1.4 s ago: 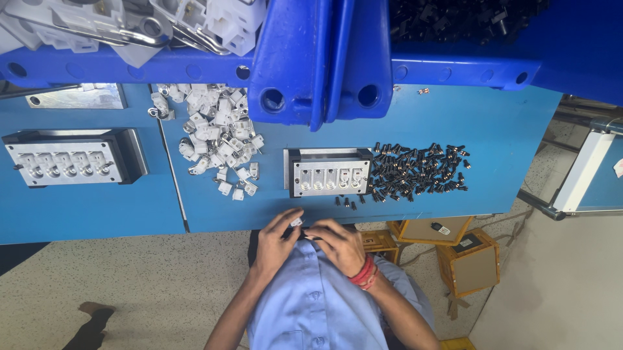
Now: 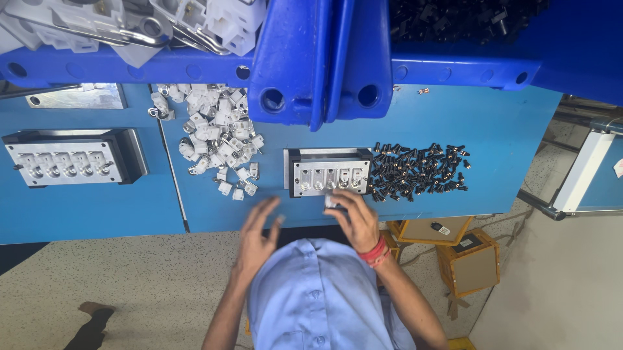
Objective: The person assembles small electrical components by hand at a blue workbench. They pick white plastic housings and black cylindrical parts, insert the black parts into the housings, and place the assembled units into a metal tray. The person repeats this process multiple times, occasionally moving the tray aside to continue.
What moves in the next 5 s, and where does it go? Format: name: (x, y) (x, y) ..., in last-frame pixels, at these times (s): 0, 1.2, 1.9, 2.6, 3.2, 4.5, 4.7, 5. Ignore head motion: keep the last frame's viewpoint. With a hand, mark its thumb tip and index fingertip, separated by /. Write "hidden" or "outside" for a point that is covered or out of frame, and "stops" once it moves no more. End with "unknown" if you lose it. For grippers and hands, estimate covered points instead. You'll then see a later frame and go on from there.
thin black hand tool: hidden (333, 234) (322, 240) (356, 215) (323, 250) (337, 238) (352, 242) (367, 238)
white plastic housing: (331, 201) (331, 177) stops
white plastic housing: (250, 189) (308, 229) (310, 221) (319, 177) stops
white plastic housing: (237, 194) (237, 194) (237, 194) (236, 194) (290, 232) (313, 215) (307, 178) (305, 178)
left hand: (281, 220)/(277, 196) (313, 234)/(314, 218) (310, 226)/(313, 208) (237, 207)/(242, 190) (295, 234)/(286, 233) (312, 220)/(314, 202) (310, 191)/(305, 172) (322, 209)/(320, 197)
right hand: (325, 211)/(333, 196) (322, 232)/(322, 224) (328, 266)/(326, 256) (344, 214)/(349, 202) (311, 248)/(313, 239) (339, 261)/(340, 253) (343, 251)/(349, 244) (361, 242)/(367, 236)

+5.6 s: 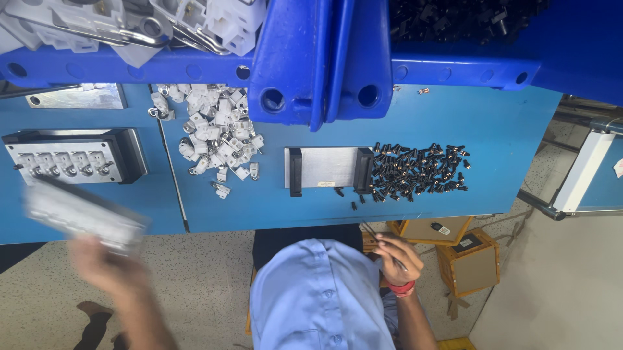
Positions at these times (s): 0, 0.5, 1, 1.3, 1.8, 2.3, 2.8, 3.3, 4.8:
metal five-slot tray: (86, 216) (8, 170) (6, 157) (16, 149) (16, 149) hidden hidden hidden hidden
metal five-slot tray: hidden hidden hidden (7, 205) (47, 213) (328, 216) (331, 177) stops
black fixture with loaded metal plate: (74, 158) (74, 158) (84, 160) (99, 161) stops
thin black hand tool: (380, 242) (341, 253) (341, 252) (344, 244) (358, 244) (376, 246) (361, 218) (343, 222) hidden
white plastic housing: (222, 191) (222, 191) (222, 191) (222, 191) (222, 191) (222, 191) (222, 191) (258, 203) (301, 228)
small black cylindrical part: (339, 192) (339, 192) (339, 192) (339, 192) (339, 192) (336, 200) (333, 209) (330, 218) hidden
left hand: (100, 239)/(87, 219) outside/(1, 159) (51, 178)/(30, 166) (54, 174)/(35, 165) (80, 226)/(50, 195) (313, 235)/(326, 194) (324, 198)/(314, 165) (266, 209)/(253, 200) (309, 242)/(314, 219)
right hand: (374, 250)/(380, 245) (336, 259)/(341, 253) (324, 248)/(330, 238) (332, 242)/(337, 232) (344, 239)/(346, 231) (371, 236)/(368, 228) (347, 212)/(357, 203) (331, 219)/(333, 212) (324, 257)/(323, 242)

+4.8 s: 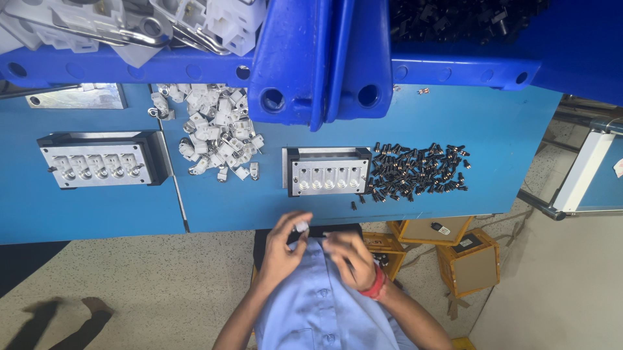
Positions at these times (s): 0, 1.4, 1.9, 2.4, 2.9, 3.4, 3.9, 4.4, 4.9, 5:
thin black hand tool: hidden hidden hidden (336, 267) (334, 265) (328, 267) (321, 258) (335, 233) (318, 179) (337, 192)
white plastic housing: (302, 227) (305, 178) stops
white plastic housing: (254, 170) (313, 225) (301, 230) (304, 236) (310, 234) (304, 235) (300, 231) (324, 230) (318, 176) (317, 178)
small black cylindrical part: (353, 205) (328, 241) hidden hidden hidden hidden hidden hidden hidden hidden
left hand: (310, 241)/(315, 217) (315, 233)/(320, 218) (306, 233)/(309, 217) (308, 240)/(313, 224) (314, 239)/(320, 224) (306, 241)/(314, 225) (305, 240)/(309, 221) (325, 269)/(314, 215) (248, 185)/(240, 172) (248, 185)/(240, 171)
right hand: (325, 255)/(324, 240) (330, 245)/(332, 236) (331, 255)/(325, 247) (330, 266)/(322, 256) (327, 264)/(321, 254) (322, 264)/(315, 253) (316, 252)/(308, 243) (321, 238)/(324, 218) (313, 189)/(321, 169) (324, 197)/(332, 176)

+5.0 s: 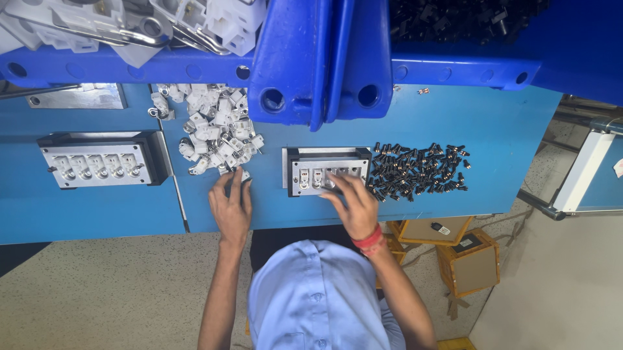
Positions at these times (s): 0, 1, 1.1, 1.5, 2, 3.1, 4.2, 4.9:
thin black hand tool: (336, 192) (329, 240) (326, 238) hidden hidden (368, 209) (337, 239) (338, 236)
white plastic housing: (243, 176) (289, 225) (301, 232) (296, 230) (306, 229) (329, 177) stops
white plastic housing: (223, 170) (223, 170) (223, 170) (223, 170) (223, 170) (278, 215) (311, 233) (317, 243)
left hand: (247, 185)/(239, 171) (293, 226)/(290, 217) (302, 233)/(302, 219) (301, 233)/(303, 220) (314, 237)/(313, 215) (278, 217)/(280, 206) (311, 234)/(317, 222) (317, 248)/(322, 231)
right hand: (323, 197)/(332, 176) (320, 241)/(318, 233) (314, 242)/(316, 232) (327, 243)/(323, 234) (327, 257)/(322, 249) (358, 203)/(365, 197) (320, 241)/(327, 234) (317, 247)/(328, 236)

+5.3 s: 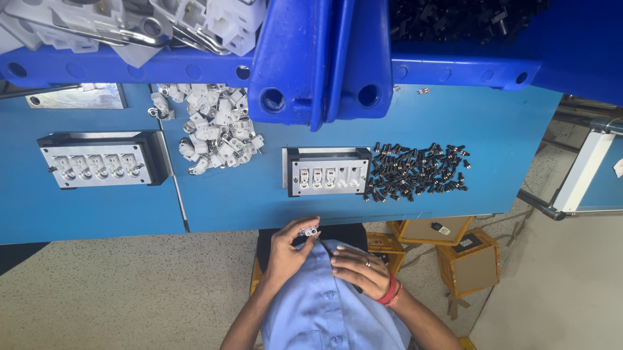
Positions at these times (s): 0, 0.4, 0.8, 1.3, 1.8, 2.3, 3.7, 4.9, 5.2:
metal five-slot tray: (329, 177) (329, 177) (329, 177) (329, 177) (329, 177) (329, 177) (330, 184) (110, 214) (22, 178)
thin black hand tool: (336, 261) (346, 229) (355, 200) (386, 212) (359, 222) (329, 232) (382, 203) (278, 227) (294, 219)
white plastic housing: (310, 231) (307, 225) (345, 189) (344, 177) (344, 177) (344, 177) (346, 185) hidden hidden
white plastic housing: (257, 142) (257, 142) (257, 142) (272, 159) (288, 216) (307, 235) (361, 186) hidden hidden
left hand: (315, 237)/(318, 221) (319, 245)/(319, 219) (273, 171)/(273, 159) (263, 173)/(264, 151) (286, 223)/(288, 206) (310, 240)/(313, 222) (329, 197)/(328, 190) (113, 228)/(111, 221) (13, 187)/(12, 170)
right hand: (340, 272)/(334, 262) (334, 257)/(331, 245) (339, 201)/(348, 182) (372, 207)/(377, 197) (354, 215)/(357, 210) (329, 234)/(327, 225) (355, 203)/(369, 183) (261, 230)/(269, 212) (281, 217)/(284, 208)

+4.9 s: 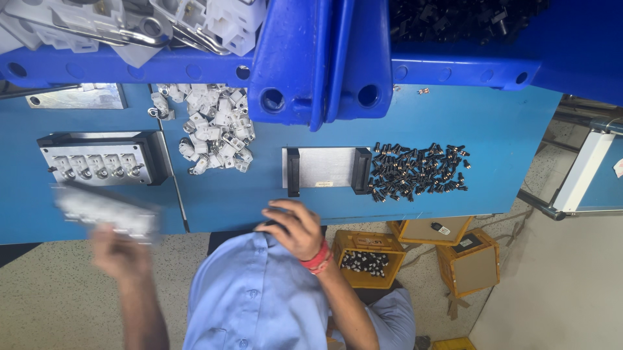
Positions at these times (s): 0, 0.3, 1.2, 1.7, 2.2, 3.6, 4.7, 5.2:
metal five-slot tray: (107, 213) (19, 177) (19, 167) stops
thin black hand tool: (275, 226) (292, 217) (284, 206) (284, 207) (285, 207) (283, 206) (289, 207) (307, 211)
left hand: (110, 227)/(109, 220) (9, 186)/(9, 169) (179, 194)/(182, 191) (182, 192)/(186, 190) (186, 192)/(189, 191) (187, 191)/(189, 189) (190, 194)/(191, 192) (266, 201)/(270, 195)
right hand: (259, 229)/(267, 210) (279, 215)/(282, 206) (286, 206)/(283, 198) (287, 206)/(283, 198) (287, 205)/(284, 198) (286, 205)/(286, 198) (291, 203)/(291, 200) (308, 215)/(310, 209)

